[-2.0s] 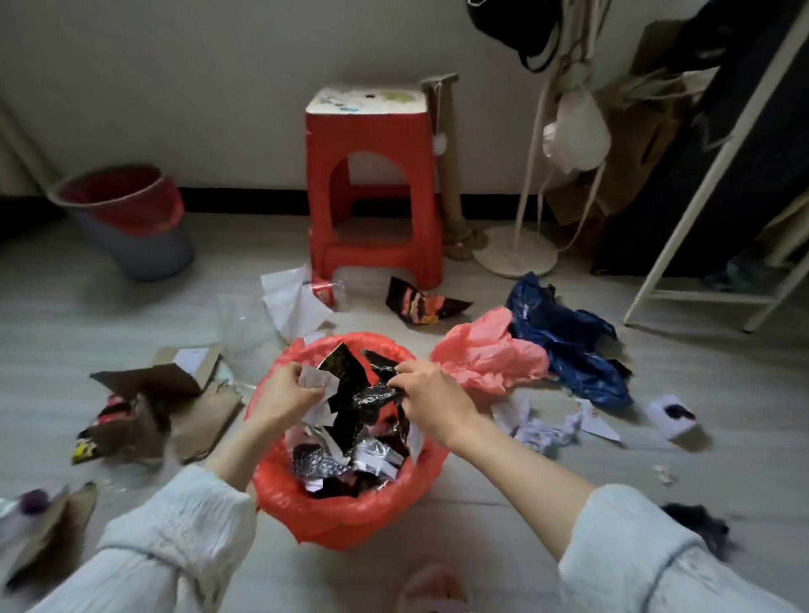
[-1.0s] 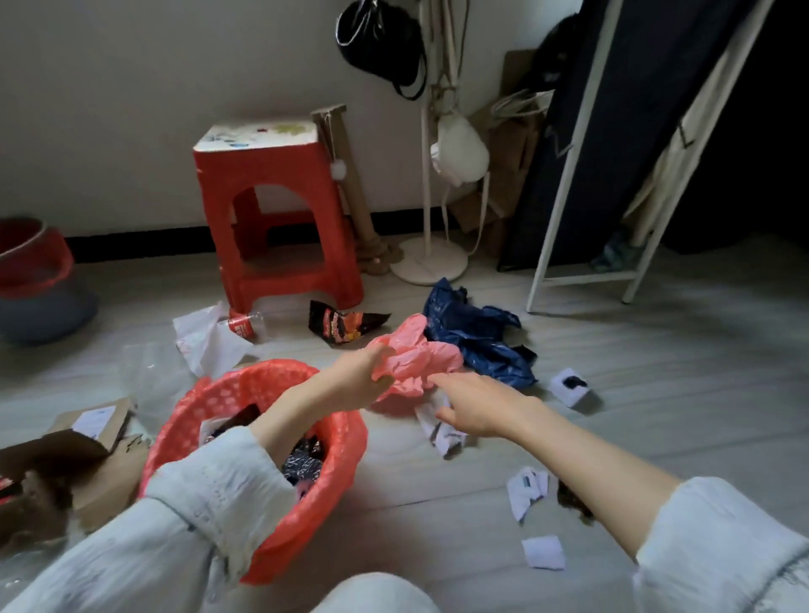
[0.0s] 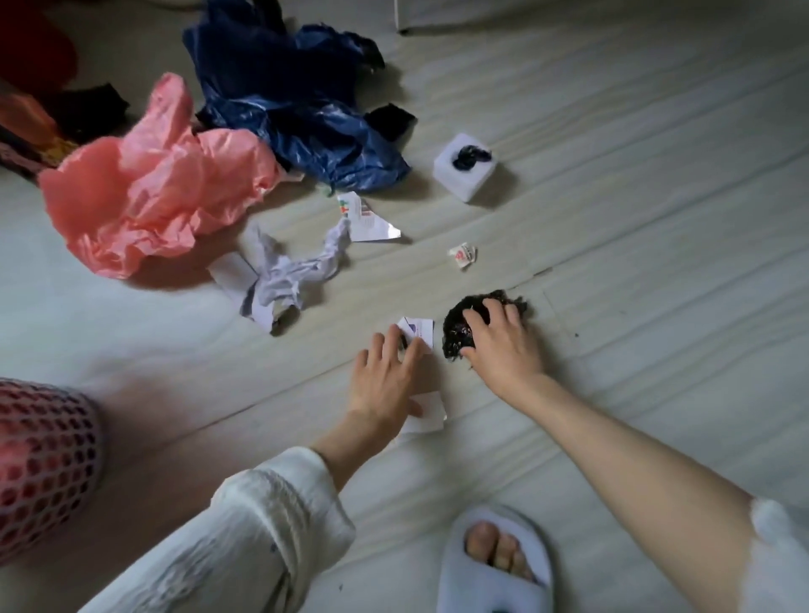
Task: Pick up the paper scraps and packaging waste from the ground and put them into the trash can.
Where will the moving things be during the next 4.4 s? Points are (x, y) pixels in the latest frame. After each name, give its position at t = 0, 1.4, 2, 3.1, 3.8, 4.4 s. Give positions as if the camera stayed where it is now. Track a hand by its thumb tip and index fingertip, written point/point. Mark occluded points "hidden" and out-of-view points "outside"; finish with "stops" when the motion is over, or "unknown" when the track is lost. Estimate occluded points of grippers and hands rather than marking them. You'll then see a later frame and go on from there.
crumpled black plastic: (478, 321) (434, 285) (367, 287) outside outside outside
torn white label scrap: (415, 335) (363, 343) (337, 331) outside hidden hidden
square white paper scrap: (426, 412) (379, 341) (347, 335) hidden hidden hidden
crumpled white paper: (295, 274) (295, 274) (319, 288) outside outside outside
triangular printed paper scrap: (367, 221) (367, 221) (342, 242) outside hidden hidden
left hand: (418, 404)/(417, 337) (338, 347)/(342, 330) (295, 322)/(310, 300) outside outside (41, 478)/(16, 413)
right hand: (466, 347)/(471, 312) (452, 272)/(444, 257) (375, 262)/(366, 252) outside outside outside

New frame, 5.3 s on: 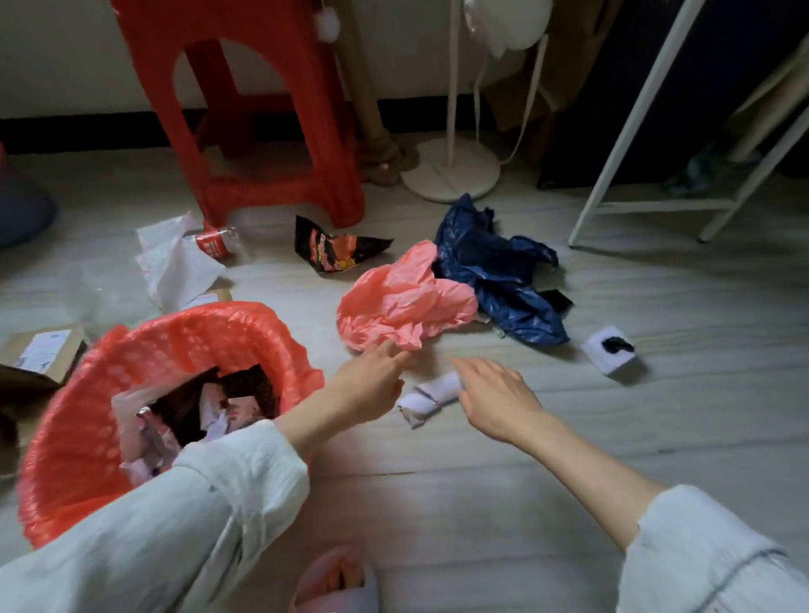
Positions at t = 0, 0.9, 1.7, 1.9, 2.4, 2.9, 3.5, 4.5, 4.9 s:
curled white paper piece: (429, 398) (456, 395) (213, 367) (172, 401) hidden hidden hidden hidden hidden
white foam block with black patch: (609, 350) (584, 361) (311, 346) (257, 373) (268, 411) stops
pink plastic bag: (404, 303) (404, 303) (404, 303) (404, 303) (404, 303) (404, 303) (407, 330) (462, 330) (485, 341)
left hand: (398, 377)/(412, 351) (445, 403)/(462, 368) (190, 411)/(196, 362) (152, 448)/(151, 397) (217, 439)/(224, 390) (386, 337)/(391, 295) (414, 386)/(419, 333) (494, 352)/(457, 291) (449, 359)/(480, 338)
right hand: (462, 385)/(453, 352) (580, 400)/(571, 379) (316, 400)/(288, 383) (254, 426)/(222, 408) (288, 432)/(274, 395) (460, 329)/(459, 300) (464, 336)/(461, 295) (482, 318)/(464, 304) (487, 344)/(487, 295)

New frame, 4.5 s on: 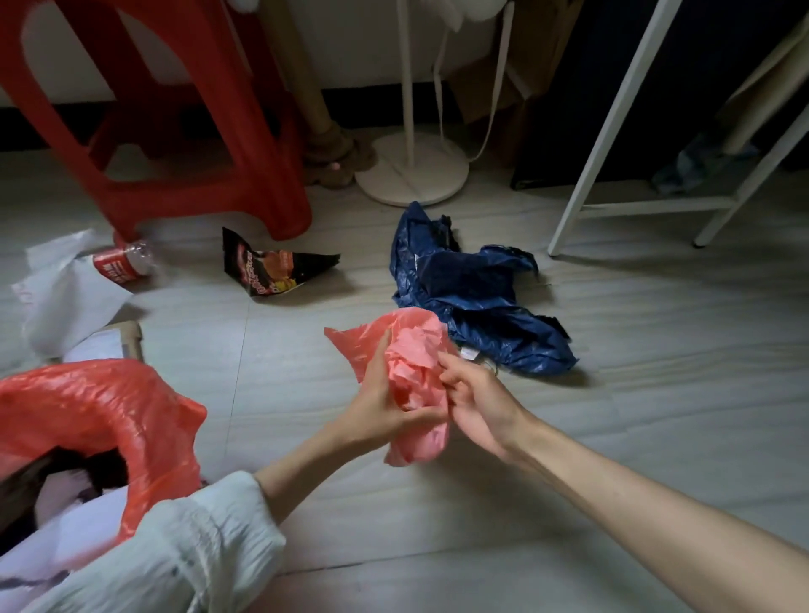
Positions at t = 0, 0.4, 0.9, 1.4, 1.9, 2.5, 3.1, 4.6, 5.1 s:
trash basket with red liner: (95, 461) (95, 461) (95, 461) (95, 461) (95, 461) (103, 534) (274, 315) (261, 308) (261, 308)
pink plastic bag: (407, 379) (440, 390) (411, 375) (411, 360) (250, 304) outside (286, 302) (293, 304) (293, 304)
left hand: (448, 413)/(401, 326) (391, 420)/(430, 391) (435, 408)/(404, 321) (427, 388)/(422, 302) (204, 317)/(229, 258) outside (259, 302)/(285, 281) (341, 245)/(374, 227) (450, 330)/(472, 286)
right hand: (429, 368)/(405, 347) (439, 400)/(441, 328) (422, 380)/(414, 338) (442, 350)/(422, 346) (305, 288)/(277, 259) (155, 430)/(152, 444) (367, 257)/(360, 255) (434, 260)/(440, 234) (519, 350)/(505, 340)

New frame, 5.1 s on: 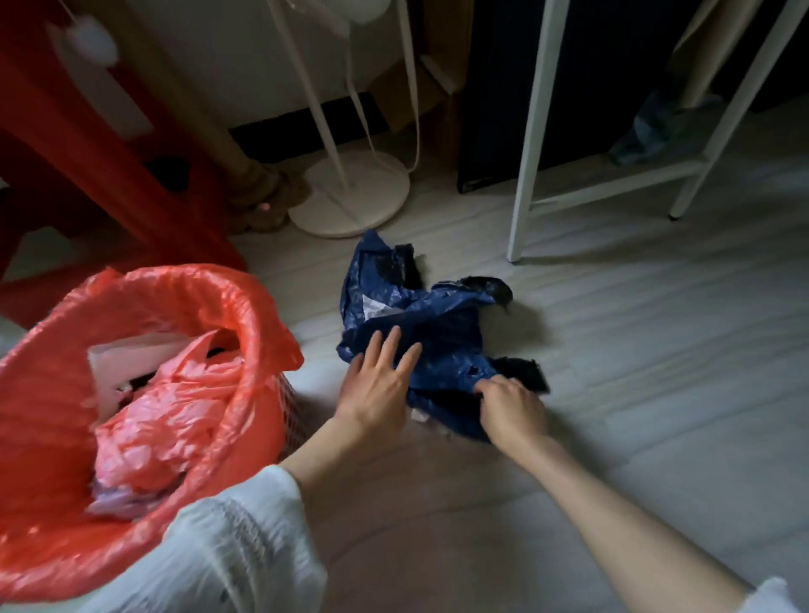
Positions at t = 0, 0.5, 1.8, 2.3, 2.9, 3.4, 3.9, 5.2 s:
dark blue plastic bag: (423, 335) (426, 363) (427, 427) (433, 402) (389, 330) (76, 373) (190, 411) (166, 391)
left hand: (398, 392)/(416, 333) (416, 414)/(422, 421) (455, 474)/(436, 446) (413, 427)/(420, 395) (367, 306)/(361, 275) (89, 422)/(106, 348) (261, 424)/(244, 372) (175, 373)/(224, 340)
right hand: (487, 395)/(472, 382) (466, 412)/(466, 384) (461, 421)/(465, 411) (457, 460)/(453, 403) (430, 376)/(395, 327) (217, 382)/(226, 321) (233, 385)/(235, 309) (315, 384)/(321, 336)

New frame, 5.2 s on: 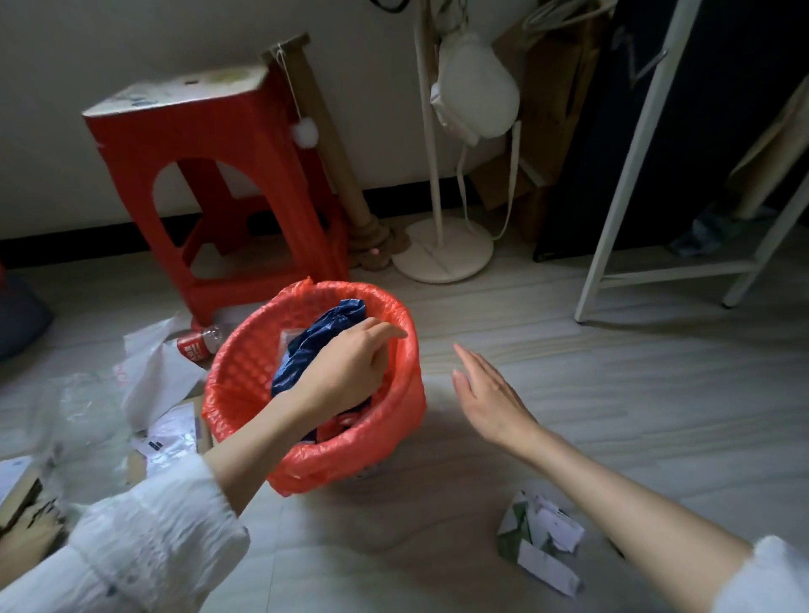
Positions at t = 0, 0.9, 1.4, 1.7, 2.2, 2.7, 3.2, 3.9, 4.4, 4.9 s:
dark blue plastic bag: (316, 348) (316, 348) (316, 348) (316, 348) (316, 348) (316, 348) (316, 348) (357, 344) (375, 370) (381, 381)
green and white paper scraps: (540, 540) (557, 548) (524, 547) (483, 556) (492, 466) (285, 304) (292, 401) stops
black bubble wrap piece: hidden (598, 511) (613, 538) (605, 536) (560, 418) (387, 288) (310, 365) stops
left hand: (380, 342)/(407, 329) (546, 564)/(573, 501) (530, 523)/(534, 521) (484, 529)/(498, 536) (484, 445)/(495, 441) (249, 301)/(255, 291) (214, 336)/(223, 313) (337, 381)/(357, 335) (376, 407)/(386, 370) (382, 405)/(389, 375)
right hand: (451, 371)/(452, 341) (608, 527)/(617, 492) (633, 537)/(622, 522) (617, 527)/(603, 518) (558, 419)/(560, 411) (384, 277)/(377, 268) (299, 302)/(306, 291) (395, 347)/(394, 310) (399, 356)/(396, 312) (399, 355)/(397, 313)

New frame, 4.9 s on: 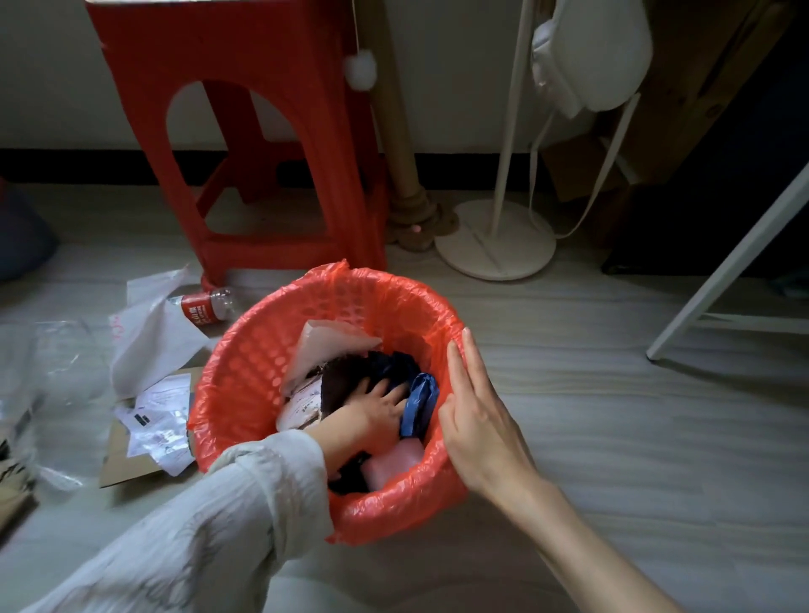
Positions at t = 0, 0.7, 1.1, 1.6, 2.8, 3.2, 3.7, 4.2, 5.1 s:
trash basket with red liner: (331, 402) (331, 402) (331, 402) (364, 385) (491, 307) stops
dark blue plastic bag: (407, 394) (492, 299) stops
black and orange snack wrapper: hidden hidden hidden hidden (313, 289) (313, 289) (333, 294) (284, 351) (213, 390)
left hand: (404, 425)/(417, 387) (396, 428)/(410, 415) (399, 413)/(415, 394) (267, 391)/(223, 338) (230, 327)/(244, 289) (171, 314)/(188, 296) (214, 333)/(224, 323) (234, 389)/(235, 358) (207, 392)/(209, 380)
right hand: (446, 389)/(450, 330) (444, 391)/(451, 330) (455, 390)/(441, 338) (330, 524)/(349, 492) (279, 299)/(279, 265) (244, 299)/(246, 261) (305, 322)/(306, 287) (273, 400)/(275, 394) (233, 412)/(235, 389)

